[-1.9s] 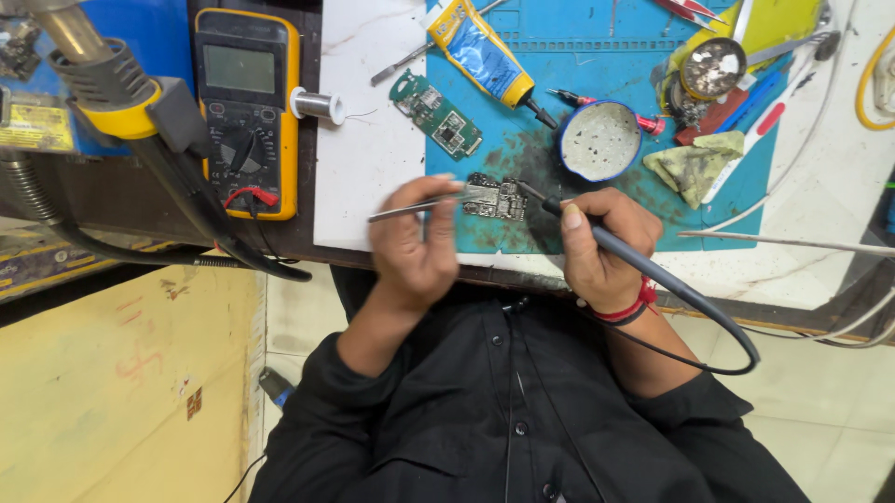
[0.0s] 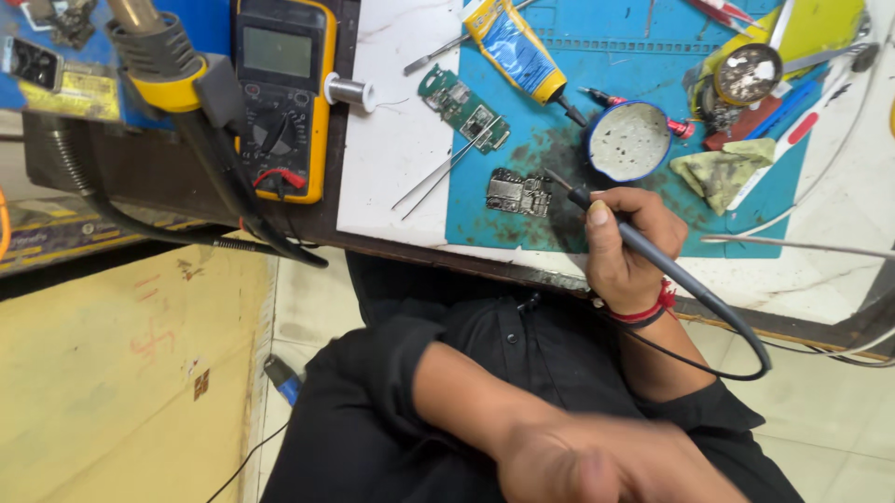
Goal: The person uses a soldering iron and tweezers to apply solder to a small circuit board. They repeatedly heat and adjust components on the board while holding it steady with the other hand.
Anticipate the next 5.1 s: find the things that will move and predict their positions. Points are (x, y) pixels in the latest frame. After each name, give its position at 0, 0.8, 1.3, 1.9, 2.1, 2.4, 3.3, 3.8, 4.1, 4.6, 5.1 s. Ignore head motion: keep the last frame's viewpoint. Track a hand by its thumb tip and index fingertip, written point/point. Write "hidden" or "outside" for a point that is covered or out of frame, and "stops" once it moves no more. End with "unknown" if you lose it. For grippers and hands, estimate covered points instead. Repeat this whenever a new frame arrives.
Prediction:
left hand: outside (539, 224)/(521, 194) stops
right hand: (597, 201)/(601, 196) (587, 210)/(590, 213) (580, 209)/(587, 211) (590, 208)/(595, 212) stops

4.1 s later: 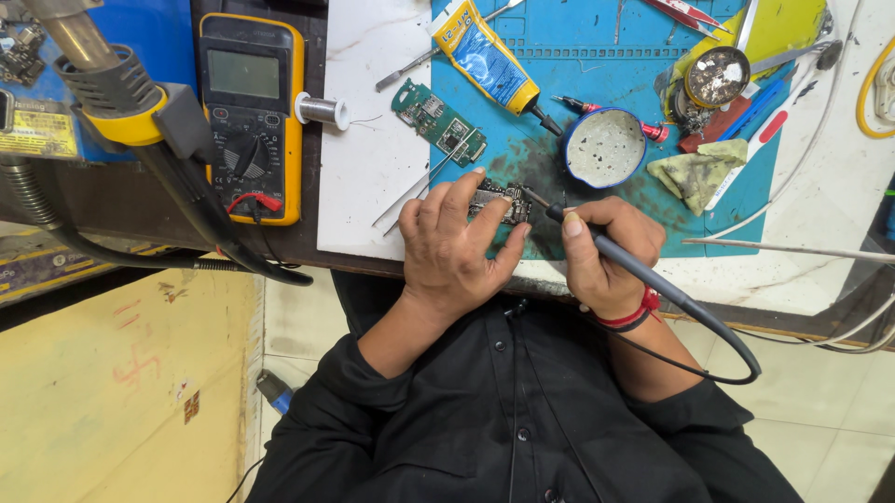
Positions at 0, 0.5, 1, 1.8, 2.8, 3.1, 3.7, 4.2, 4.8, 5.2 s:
grey soldering iron: (621, 256) (624, 255) (623, 254) (624, 250) (609, 278) stops
right hand: (571, 213)/(577, 216) (570, 213)/(576, 216) (573, 210)/(576, 217) (585, 211)/(590, 208) (565, 239)/(575, 237) (564, 237)/(573, 235) stops

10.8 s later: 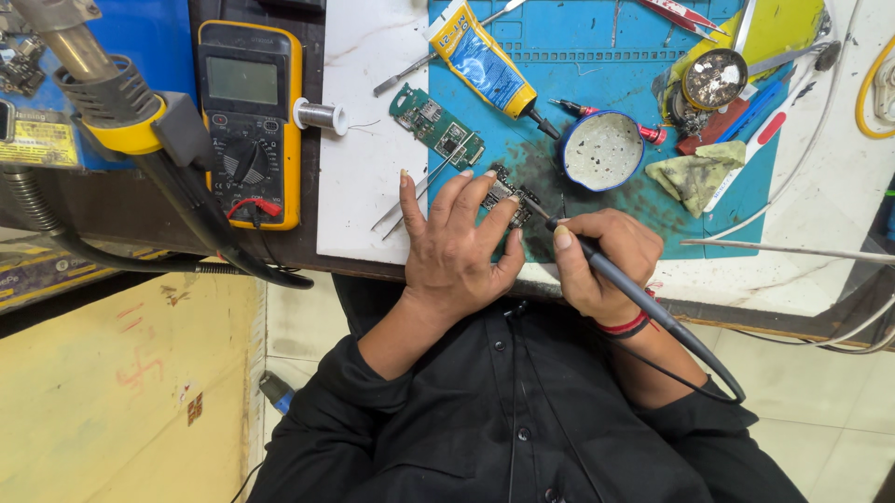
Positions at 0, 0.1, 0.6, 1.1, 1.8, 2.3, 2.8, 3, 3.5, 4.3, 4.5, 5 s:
right hand: (562, 226)/(569, 227) (560, 227)/(570, 230) (561, 226)/(570, 231) (563, 226)/(570, 227) (559, 229)/(568, 231) (569, 224)/(577, 223) (574, 222)/(583, 216) (564, 224)/(572, 225) stops

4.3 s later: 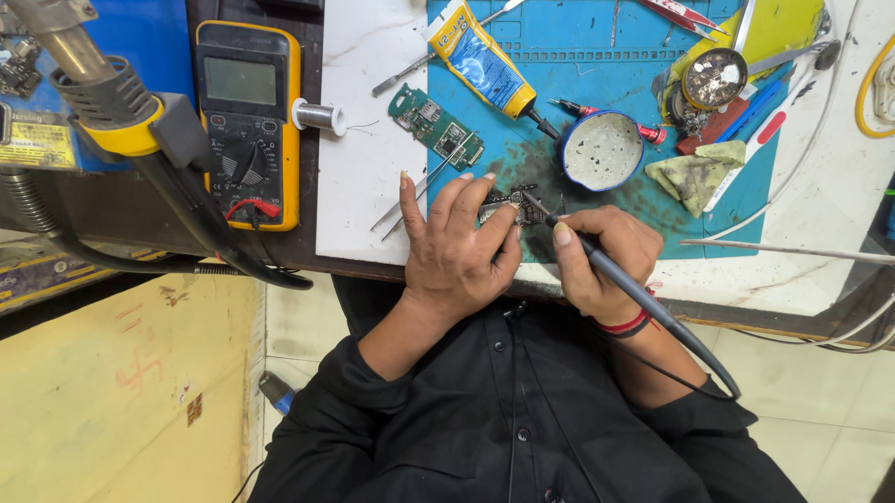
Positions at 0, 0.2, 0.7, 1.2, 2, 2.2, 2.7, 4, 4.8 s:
metal tweezers: (425, 182) (425, 182) (425, 182) (425, 182) (425, 182) (420, 198) (405, 207) (458, 199) (458, 192)
left hand: (517, 231)/(510, 210) (517, 231)/(510, 210) (516, 230)/(509, 208) (517, 230)/(510, 209) (454, 199)/(434, 163) (420, 187)/(403, 160) (405, 202)/(391, 178) (490, 195)/(483, 186) (492, 194)/(485, 187)
right hand: (561, 224)/(570, 227) (564, 224)/(569, 228) (562, 222)/(570, 227) (564, 224)/(570, 228) (566, 216)/(578, 205) (562, 212)/(575, 204) (562, 213)/(575, 204) (551, 219)/(562, 215) (547, 221)/(559, 217)

